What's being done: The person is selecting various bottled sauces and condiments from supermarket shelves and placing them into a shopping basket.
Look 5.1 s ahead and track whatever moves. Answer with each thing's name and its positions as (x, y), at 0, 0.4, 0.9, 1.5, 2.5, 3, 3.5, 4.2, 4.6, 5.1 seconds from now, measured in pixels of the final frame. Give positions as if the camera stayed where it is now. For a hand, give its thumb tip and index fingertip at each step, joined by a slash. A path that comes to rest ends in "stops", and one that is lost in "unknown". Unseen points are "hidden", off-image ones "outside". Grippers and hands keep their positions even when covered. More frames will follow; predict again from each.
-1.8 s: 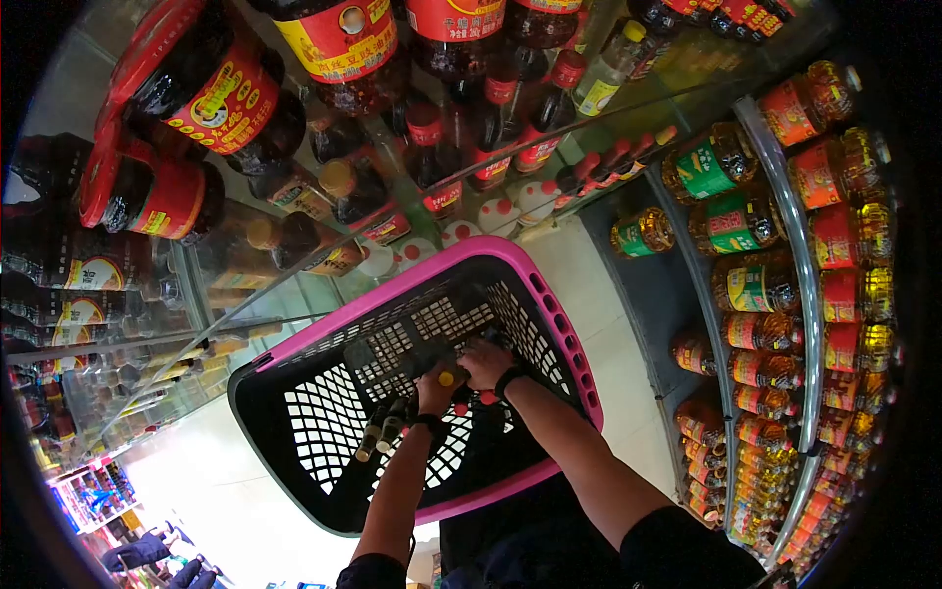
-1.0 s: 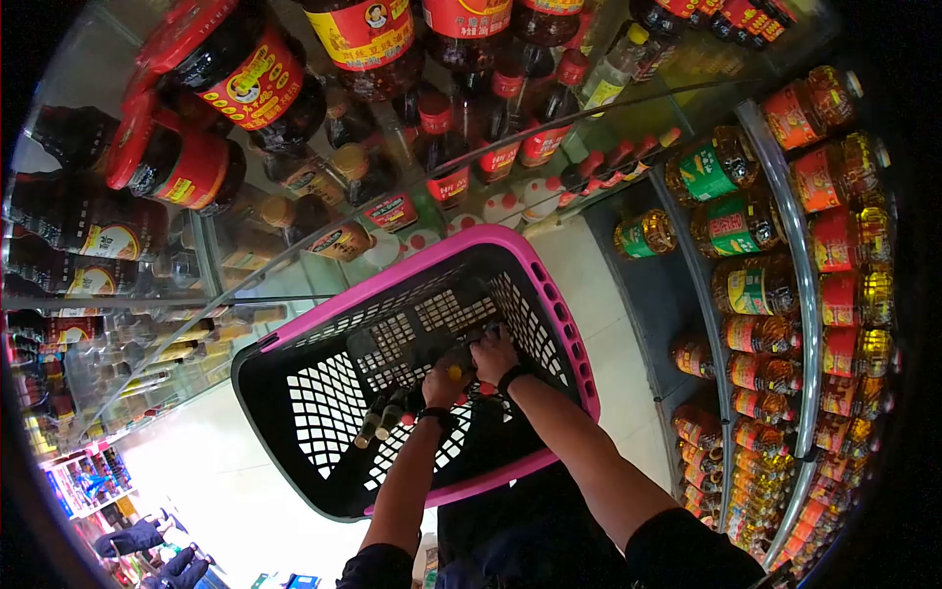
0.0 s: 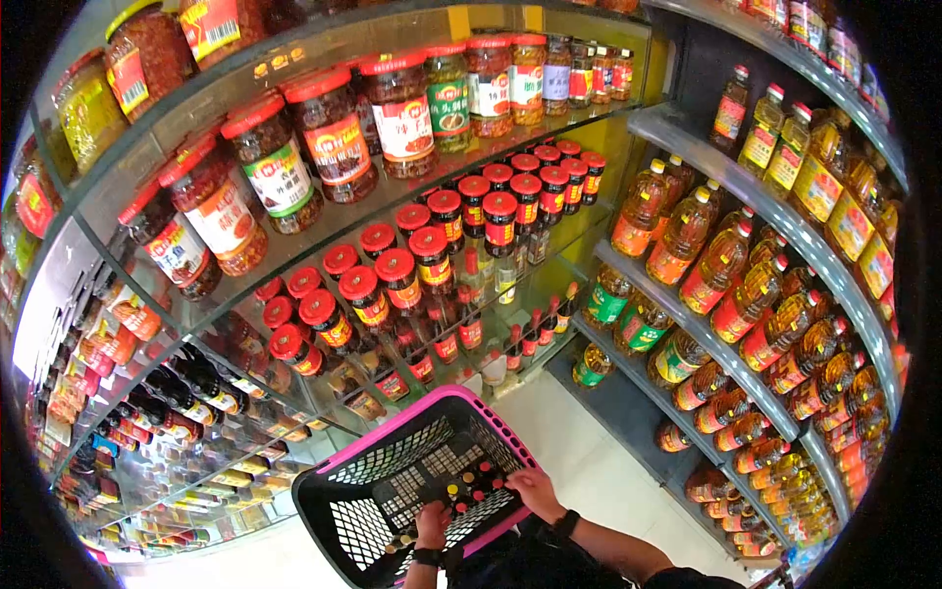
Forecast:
clear bottle with yellow cap: (505, 275) (505, 275) (505, 275) (513, 270) (592, 337) (603, 333) (621, 332) (515, 436) (413, 482) (411, 491)
dark bottle with red cap and red label: (468, 324) (468, 324) (468, 324) (468, 324) (469, 301) (479, 305) (542, 344) (407, 489) (376, 511) (381, 498)
left hand: (436, 498)/(440, 495) (430, 485)/(434, 484) (474, 442)/(478, 442) (493, 429)/(497, 428) (485, 275)/(468, 283) (492, 282)/(482, 284) (541, 321)/(536, 321) (380, 469)/(385, 473) (352, 498)/(353, 504) (370, 485)/(365, 494)
right hand: (512, 475)/(509, 474) (563, 433)/(570, 438) (545, 315)/(553, 317) (500, 254)/(500, 247) (589, 315)/(594, 317) (600, 315)/(607, 315) (617, 306)/(624, 309) (494, 411)/(506, 414) (395, 479)/(404, 477) (398, 492)/(403, 484)

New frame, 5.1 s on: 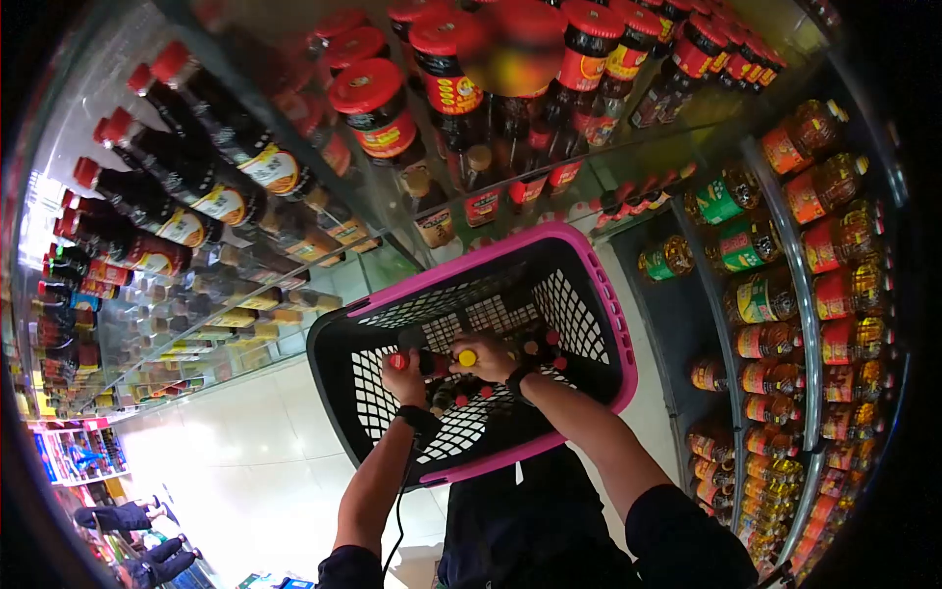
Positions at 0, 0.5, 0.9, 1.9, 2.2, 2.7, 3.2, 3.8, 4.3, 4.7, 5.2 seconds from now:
clear bottle with yellow cap: (465, 362) (471, 367) (481, 361) (480, 348) (479, 344) (485, 366) stops
dark bottle with red cap and red label: (419, 362) (435, 366) (448, 367) (456, 364) (454, 363) (466, 379) stops
dark vinegar bottle with red cap: (243, 135) (243, 135) (243, 135) (243, 135) (243, 135) (243, 135) (243, 135) (243, 135) (243, 135) (243, 135) (267, 173)
left hand: (414, 346)/(404, 357) (445, 347)/(436, 348) (461, 353)/(450, 352) (467, 359)/(458, 357) (470, 360)/(456, 364) (427, 365)/(430, 365) (428, 452)/(434, 446) (378, 474)/(384, 464) (275, 482)/(281, 474) (257, 470)/(263, 462) (253, 474)/(257, 464)
right hand: (453, 363)/(460, 352) (468, 368)/(467, 353) (478, 361)/(475, 358) (479, 361)/(479, 349) (478, 361)/(478, 346) (531, 326)/(535, 318) (599, 408)/(607, 395) (556, 437)/(560, 428) (423, 478)/(429, 467) (297, 412)/(296, 385) (185, 108)/(235, 59)

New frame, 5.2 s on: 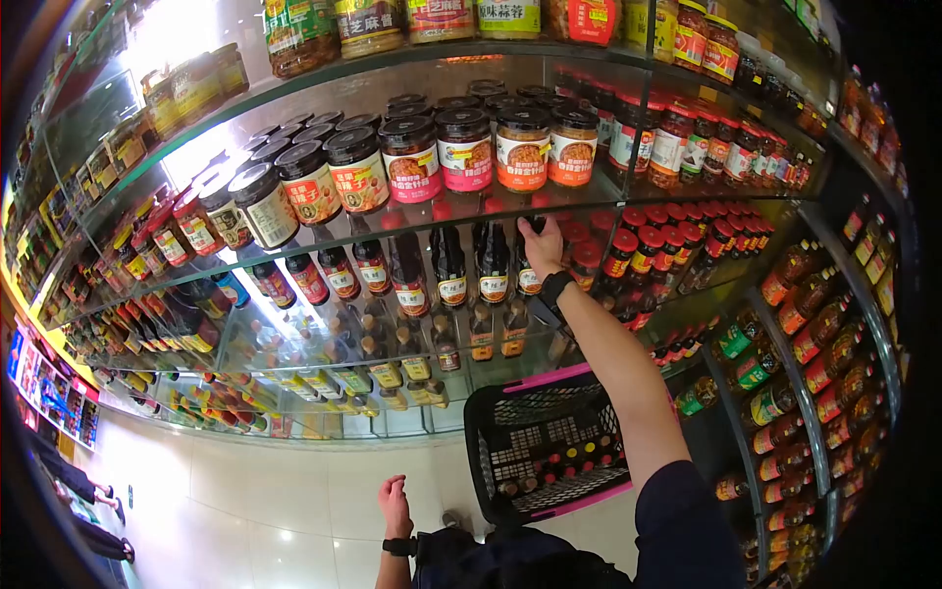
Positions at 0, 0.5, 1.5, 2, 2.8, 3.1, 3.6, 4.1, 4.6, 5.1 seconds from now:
dark vinegar bottle with red cap: (531, 265) (547, 299) (590, 435) (595, 439) (544, 426) (529, 440) (513, 443) (504, 452) stops
dark vinegar bottle with red cap: (493, 268) (493, 268) (482, 253) (491, 279) (494, 429) (495, 425) (492, 433) (491, 441) (490, 450) (496, 454)
left hand: (401, 477)/(405, 471) (450, 336)/(449, 319) (503, 207)/(488, 206) (499, 228)/(497, 232) (498, 396)/(497, 403) (504, 400)/(503, 408) (500, 415)/(498, 417) (504, 427)/(499, 430) (499, 443)/(496, 442) (505, 453)/(500, 447)
right hand: (520, 217)/(539, 207) (549, 257)/(557, 257) (601, 401)/(606, 406) (607, 407)/(611, 414) (540, 430)/(548, 417) (527, 440)/(532, 430) (514, 443)/(518, 433) (509, 454)/(508, 445) stops

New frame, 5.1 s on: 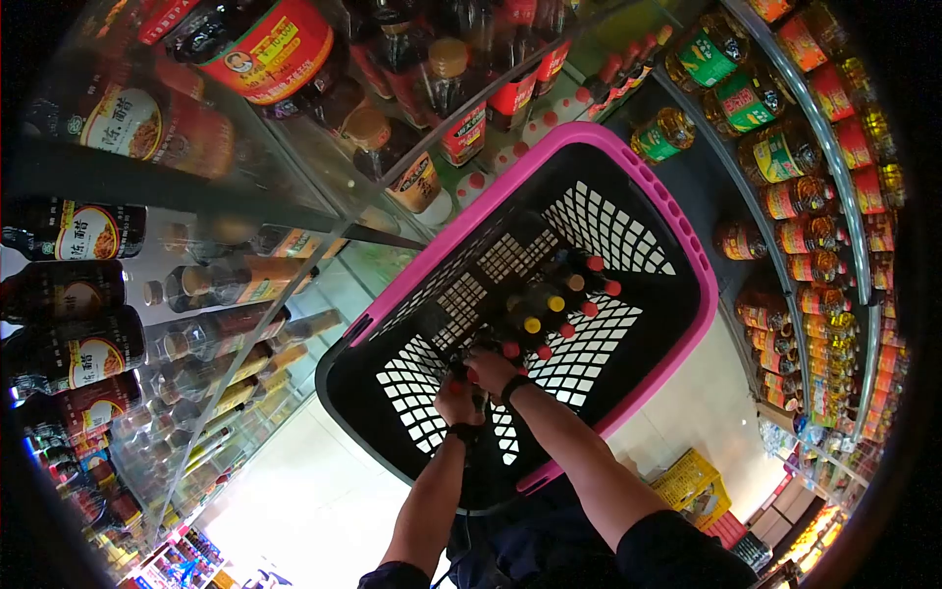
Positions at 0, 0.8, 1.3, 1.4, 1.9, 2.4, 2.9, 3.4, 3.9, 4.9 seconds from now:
dark vinegar bottle with red cap: (471, 368) (500, 399) stops
square bottle with orange label: (280, 240) (280, 240) (280, 240) (280, 240) (280, 240) (280, 240) (303, 274) (320, 285) (383, 369) (520, 412)
left hand: (467, 380)/(456, 372) (459, 400)/(450, 392) (458, 436)/(457, 426) (444, 449)/(444, 437) (310, 488)/(307, 479) (265, 486)/(255, 471) (279, 493)/(270, 481) (272, 476)/(270, 462) (245, 336)/(202, 321) (233, 280)/(238, 280)
right hand: (475, 372)/(464, 358) (500, 389)/(502, 398) (614, 427)/(608, 410) (611, 441)/(605, 426) (376, 535)/(361, 524) (337, 519)/(329, 508) (230, 272)/(260, 226) (273, 298)/(286, 280) (412, 427)/(427, 404) (593, 463)/(603, 443)

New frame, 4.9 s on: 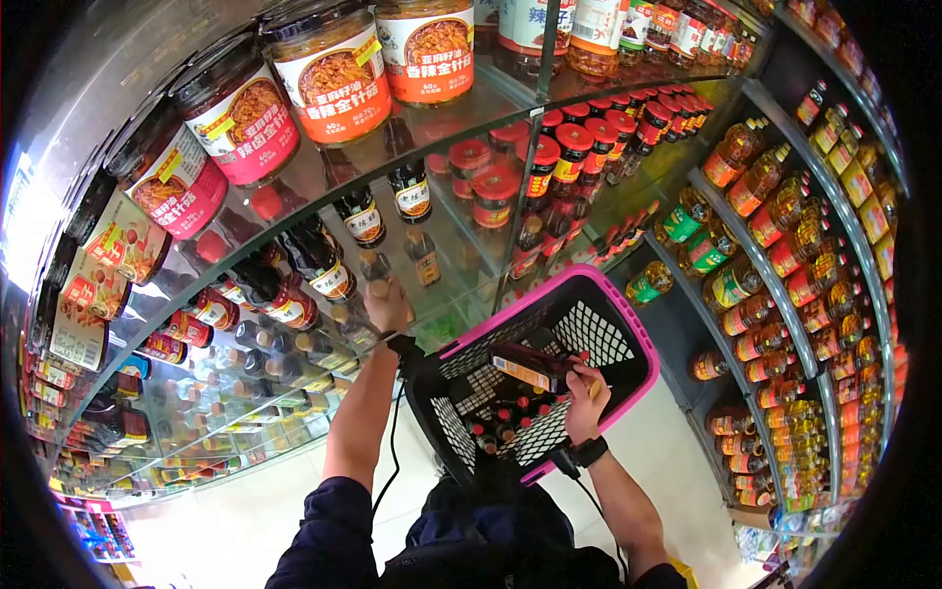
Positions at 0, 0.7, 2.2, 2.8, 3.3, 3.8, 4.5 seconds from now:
square bottle with orange label: (533, 368) (533, 370) (507, 388) (482, 380) (476, 385) (474, 391) (479, 400)
square bottle with orange label: (381, 286) (396, 326) (450, 404) (446, 398) (450, 409) (456, 408) (458, 414)
left hand: (393, 276)/(389, 280) (395, 316)/(387, 315) (455, 385)/(447, 385) (454, 377)/(449, 379) (462, 388)/(451, 388) (469, 393)/(456, 390) (468, 403)/(464, 397)
right hand: (571, 372)/(575, 366) (570, 374)/(576, 368) (508, 385)/(511, 376) (484, 369)/(488, 363) (476, 376)/(480, 368) (477, 384)/(474, 376) (483, 395)/(480, 386)

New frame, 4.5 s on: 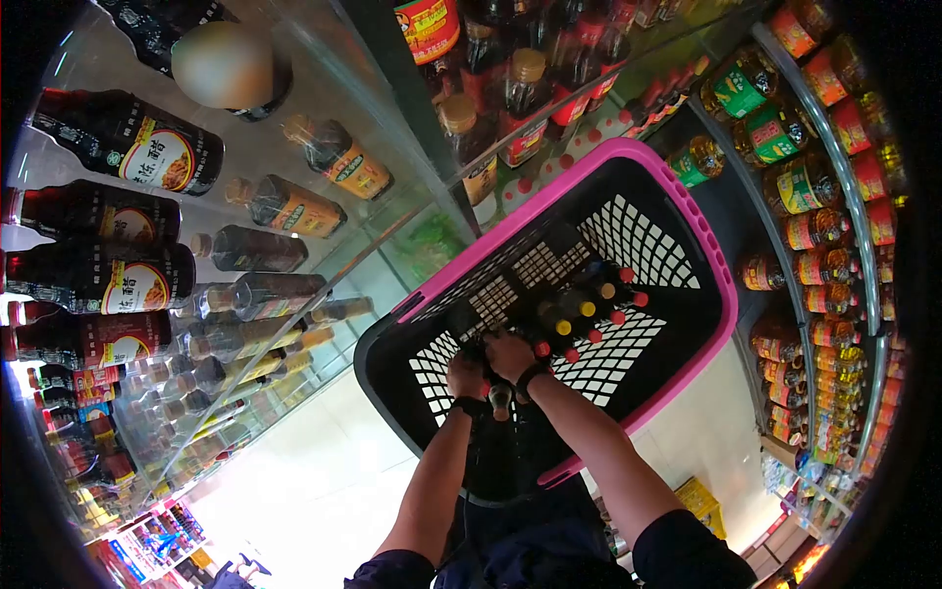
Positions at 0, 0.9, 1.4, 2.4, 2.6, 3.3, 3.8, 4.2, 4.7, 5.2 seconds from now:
tan-capped bottle with yellow label: hidden (269, 365) (269, 365) (267, 371) (270, 379) (290, 414) (336, 470) (440, 482) (575, 344) (564, 305)
tan-capped bottle with yellow label: hidden (238, 399) (238, 399) (229, 396) (234, 390) (246, 423) (275, 487) (307, 516) (494, 404) (513, 316)
left hand: (477, 359)/(471, 350) (469, 409)/(477, 401) (293, 451)/(287, 439) (218, 391)/(207, 387) (224, 383)/(209, 380) (230, 417)/(228, 412) (245, 485)/(255, 478) (263, 524)/(276, 503) (477, 401)/(472, 392) (519, 305)/(507, 302)
right hand: (495, 352)/(490, 338) (533, 397)/(528, 386) (347, 477)/(334, 457) (229, 399)/(220, 370) (230, 406)/(223, 376) (254, 448)/(250, 424) (284, 505)/(296, 486) (385, 552)/(401, 521) (581, 370)/(590, 339) (566, 310)/(566, 288)

